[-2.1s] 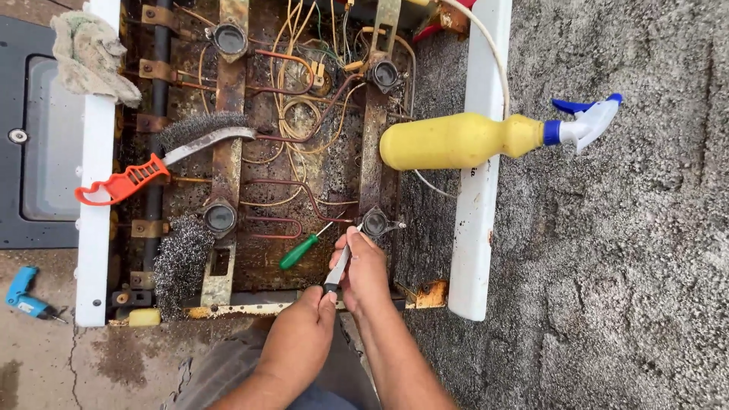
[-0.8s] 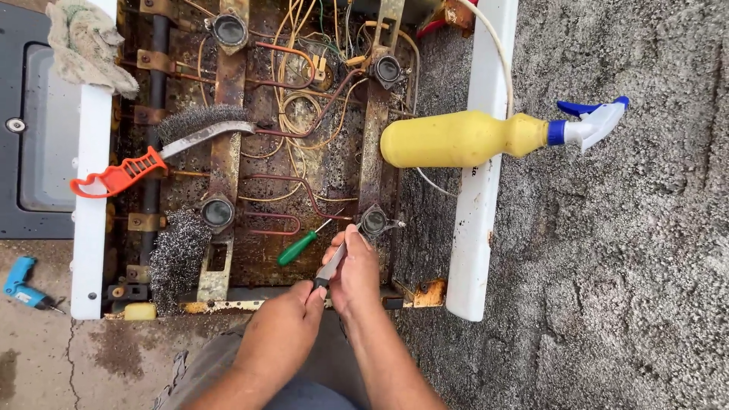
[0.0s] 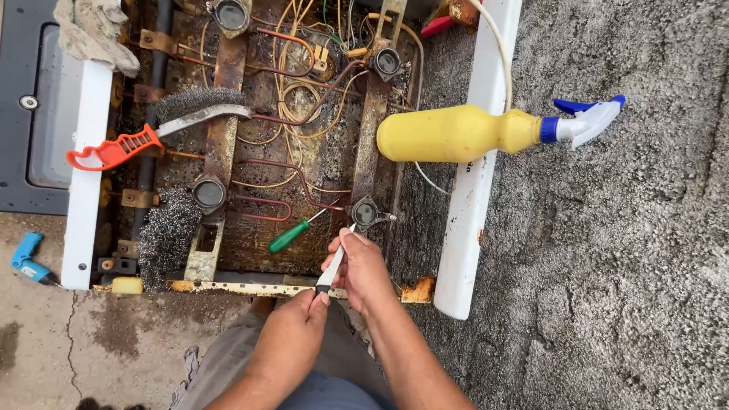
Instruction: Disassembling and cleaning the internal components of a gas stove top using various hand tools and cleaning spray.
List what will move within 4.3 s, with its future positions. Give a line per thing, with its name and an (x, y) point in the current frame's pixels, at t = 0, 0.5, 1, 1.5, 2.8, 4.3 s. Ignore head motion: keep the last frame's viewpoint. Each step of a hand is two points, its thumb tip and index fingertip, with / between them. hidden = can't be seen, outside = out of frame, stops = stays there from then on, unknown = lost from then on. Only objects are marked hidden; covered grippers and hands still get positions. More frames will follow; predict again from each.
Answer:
black-handled knife: (327, 277) (343, 294) (368, 298) (397, 299) (386, 295) (372, 298)
left hand: (321, 302)/(323, 318) (341, 320)/(358, 325) (369, 317)/(387, 324) (405, 305)/(423, 314) (391, 305)/(406, 316) (380, 314)/(395, 329)
right hand: (348, 232)/(333, 247) (350, 244)/(340, 265) (360, 249)/(351, 272) (371, 249)/(371, 274) (373, 252)/(366, 272) (367, 248)/(357, 271)

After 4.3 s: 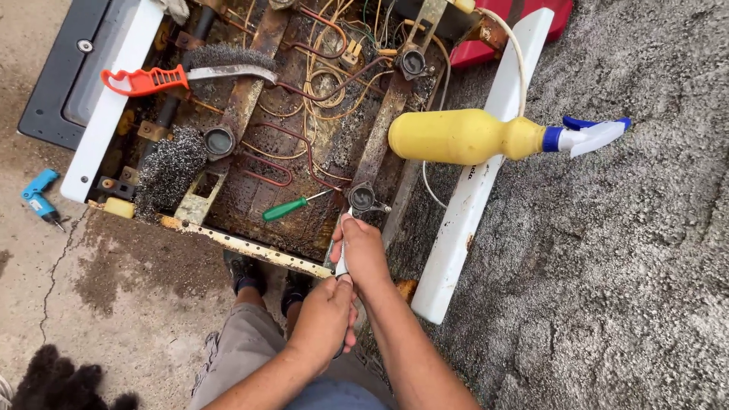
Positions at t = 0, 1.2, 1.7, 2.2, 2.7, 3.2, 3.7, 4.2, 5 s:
black-handled knife: (342, 268) (339, 266) (339, 263) (337, 265) (336, 258) (335, 258) (332, 249) (325, 250) (275, 229)
left hand: (345, 283)/(356, 301) (338, 281)/(349, 301) (337, 286)/(347, 300) (336, 282)/(347, 299) (337, 272)/(345, 294) (337, 271)/(339, 296) (332, 263)/(327, 275) (322, 266)/(314, 278) (263, 250)/(259, 265)
right hand: (348, 220)/(333, 240) (343, 218)/(329, 240) (344, 217)/(330, 238) (343, 218)/(329, 238) (347, 212)/(333, 232) (351, 213)/(333, 229) (365, 215)/(348, 219) (360, 213)/(340, 219) (352, 222)/(322, 221)

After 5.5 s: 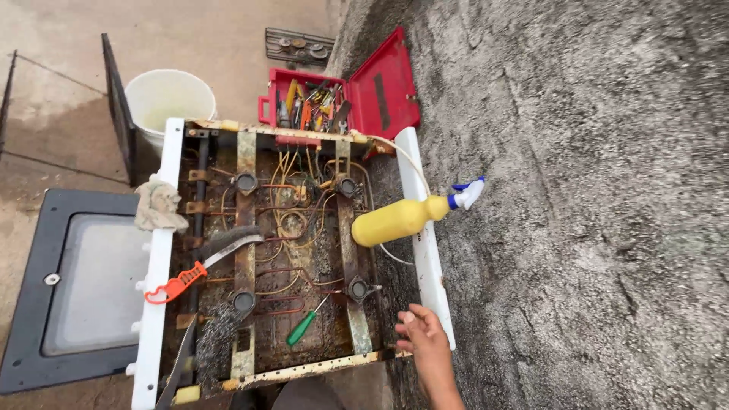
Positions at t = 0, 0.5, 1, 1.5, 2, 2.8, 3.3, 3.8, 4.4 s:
black-handled knife: (246, 340) (189, 334) (208, 238) (204, 202) (192, 205) (188, 218) stops
yellow spray bottle: (411, 215) (441, 214) (452, 371) outside outside outside outside (348, 383) (352, 334)
right hand: (409, 318)/(410, 308) (481, 193)/(489, 192) (491, 339)/(507, 303) (352, 345)/(345, 350) (346, 346)/(350, 343) (342, 353)/(339, 356) (346, 362)/(359, 360) (367, 299)/(365, 304) (365, 253)/(364, 260)

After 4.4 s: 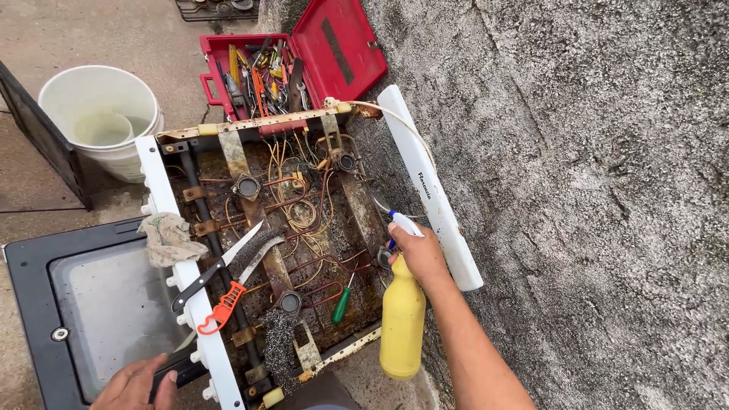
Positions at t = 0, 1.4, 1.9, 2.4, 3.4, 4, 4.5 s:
yellow spray bottle: (403, 300) (350, 237) (189, 157) (177, 183) (156, 168) stops
steel wool scrubber: (280, 341) (280, 341) (280, 341) (280, 341) (284, 332) (386, 184) (370, 183)
left hand: (166, 379)/(162, 361) (172, 395)/(160, 380) unknown
right hand: (394, 229)/(393, 235) (373, 171)/(363, 145) (141, 133)/(164, 82) (154, 222)/(118, 156) (293, 334)/(290, 314) (391, 196)/(380, 179) (369, 189)/(364, 181)

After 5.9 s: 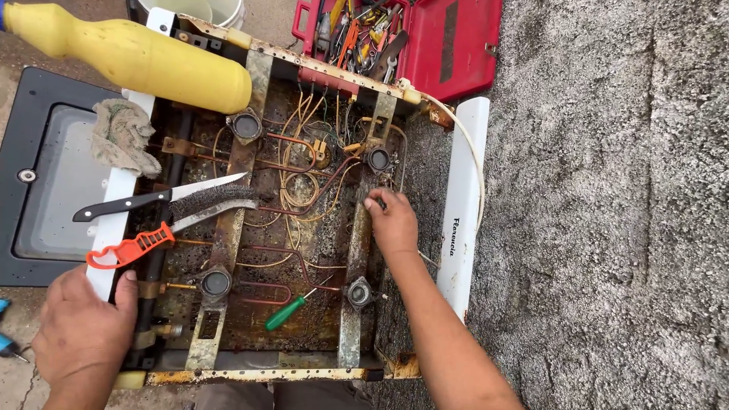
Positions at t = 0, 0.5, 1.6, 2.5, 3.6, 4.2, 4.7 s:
steel wool scrubber: (377, 202) (373, 199) (369, 202) (338, 236) (353, 274) (359, 227) (379, 222)
right hand: (370, 201)/(369, 199) (365, 198)/(366, 197) (360, 202)/(366, 212) (344, 238)/(344, 237) (352, 277)/(355, 280) (362, 228)/(367, 233) (373, 222)/(372, 227)

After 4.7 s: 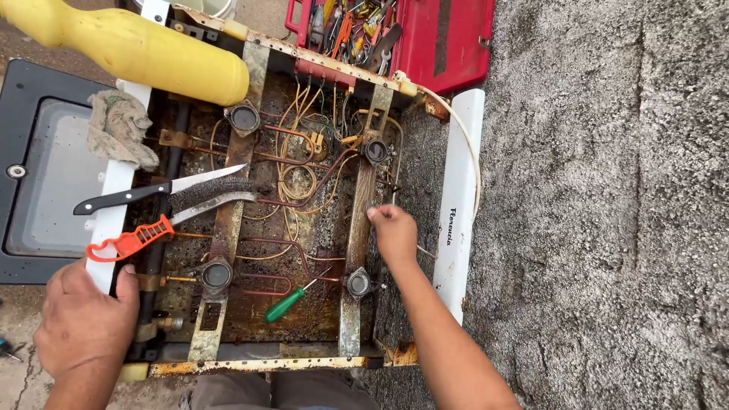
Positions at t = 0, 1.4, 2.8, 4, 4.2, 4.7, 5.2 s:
steel wool scrubber: (378, 212) (364, 173) (354, 254) (358, 255) (360, 246) (360, 259) (358, 255)
left hand: (127, 273)/(85, 276) (125, 267)/(85, 272) (122, 263)/(81, 261) (122, 263)/(81, 264) stops
right hand: (372, 212)/(371, 218) (364, 178)/(367, 181) (351, 256)/(350, 260) (356, 257)/(354, 261) (353, 249)/(351, 251) (359, 262)/(353, 265) (355, 257)/(356, 262)

